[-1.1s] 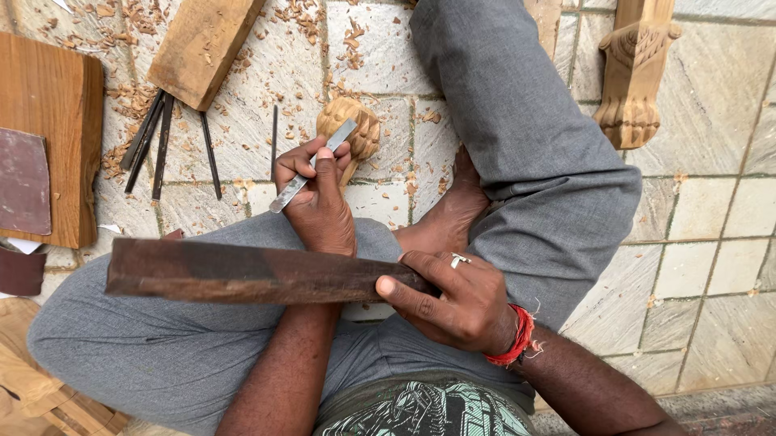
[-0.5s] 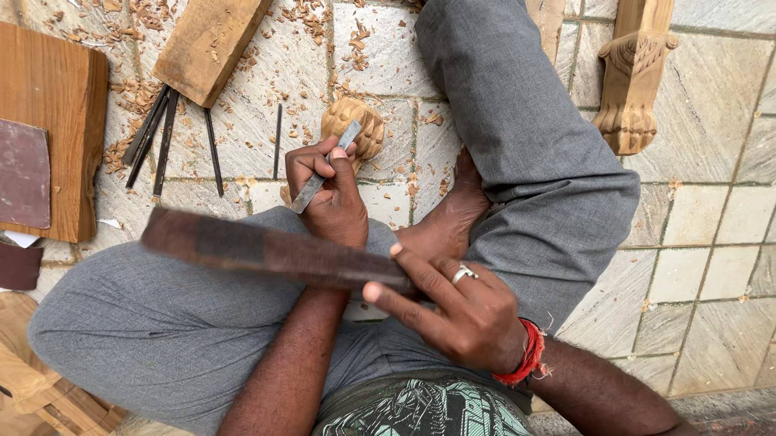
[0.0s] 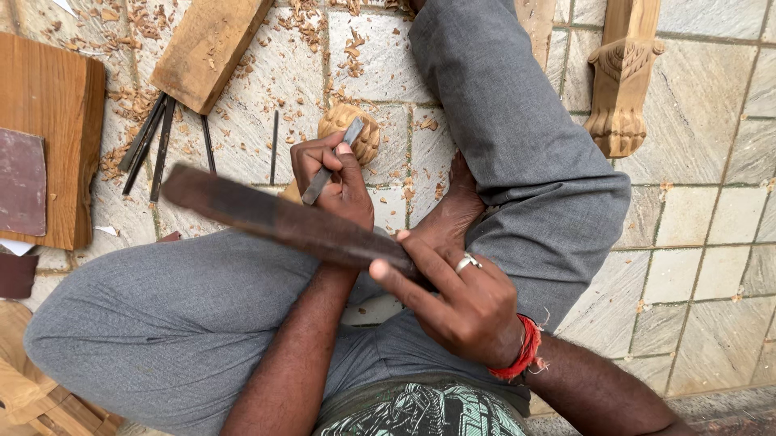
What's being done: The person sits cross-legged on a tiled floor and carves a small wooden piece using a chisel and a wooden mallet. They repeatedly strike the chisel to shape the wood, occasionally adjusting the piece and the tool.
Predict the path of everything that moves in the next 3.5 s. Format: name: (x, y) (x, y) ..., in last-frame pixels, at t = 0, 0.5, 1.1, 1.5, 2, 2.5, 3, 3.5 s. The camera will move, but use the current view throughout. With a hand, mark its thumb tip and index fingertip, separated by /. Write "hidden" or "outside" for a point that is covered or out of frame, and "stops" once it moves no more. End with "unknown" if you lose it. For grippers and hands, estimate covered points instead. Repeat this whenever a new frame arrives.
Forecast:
dark wooden mallet: (291, 226) (297, 218) (296, 202) (290, 211) (291, 223) (294, 232) (291, 219) (289, 236)
right hand: (401, 279)/(374, 261) (411, 276)/(385, 259) (415, 278)/(394, 253) (402, 280)/(402, 257) (411, 273)/(397, 259) (407, 281)/(397, 267) (398, 283)/(407, 263) (397, 293)/(403, 270)

